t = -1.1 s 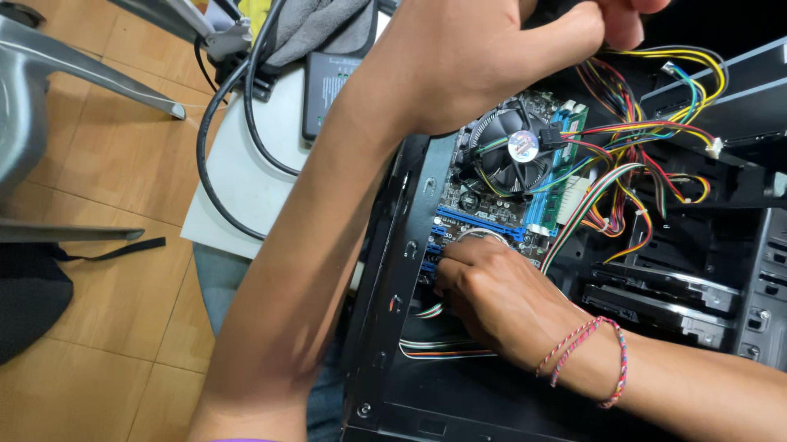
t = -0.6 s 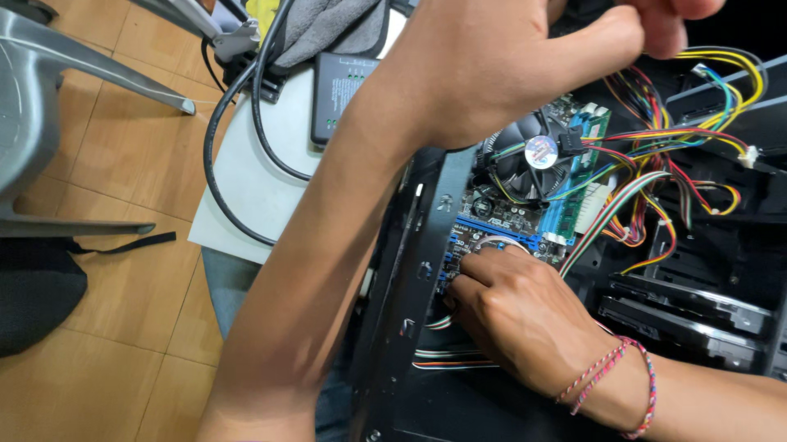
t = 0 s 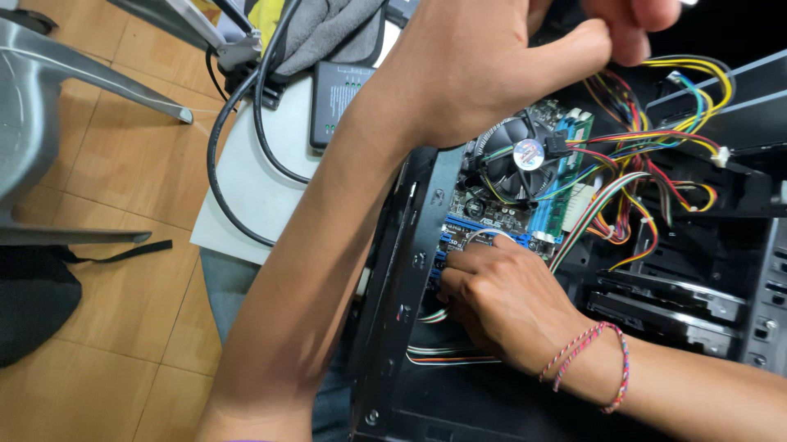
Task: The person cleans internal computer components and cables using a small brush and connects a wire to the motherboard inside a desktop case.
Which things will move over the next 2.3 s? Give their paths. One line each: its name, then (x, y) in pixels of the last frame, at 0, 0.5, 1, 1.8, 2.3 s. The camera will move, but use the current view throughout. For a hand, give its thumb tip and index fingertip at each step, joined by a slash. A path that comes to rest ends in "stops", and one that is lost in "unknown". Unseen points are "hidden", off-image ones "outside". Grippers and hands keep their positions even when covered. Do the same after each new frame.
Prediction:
white, orange and green ribbon cable: (453, 357) (474, 366) stops
left hand: (594, 36)/(651, 13) (616, 44)/(670, 12) (616, 78)/(638, 68) outside (652, 188)/(662, 147)
right hand: (455, 305)/(459, 299) (558, 283)/(566, 241) (597, 292)/(576, 248) outside outside

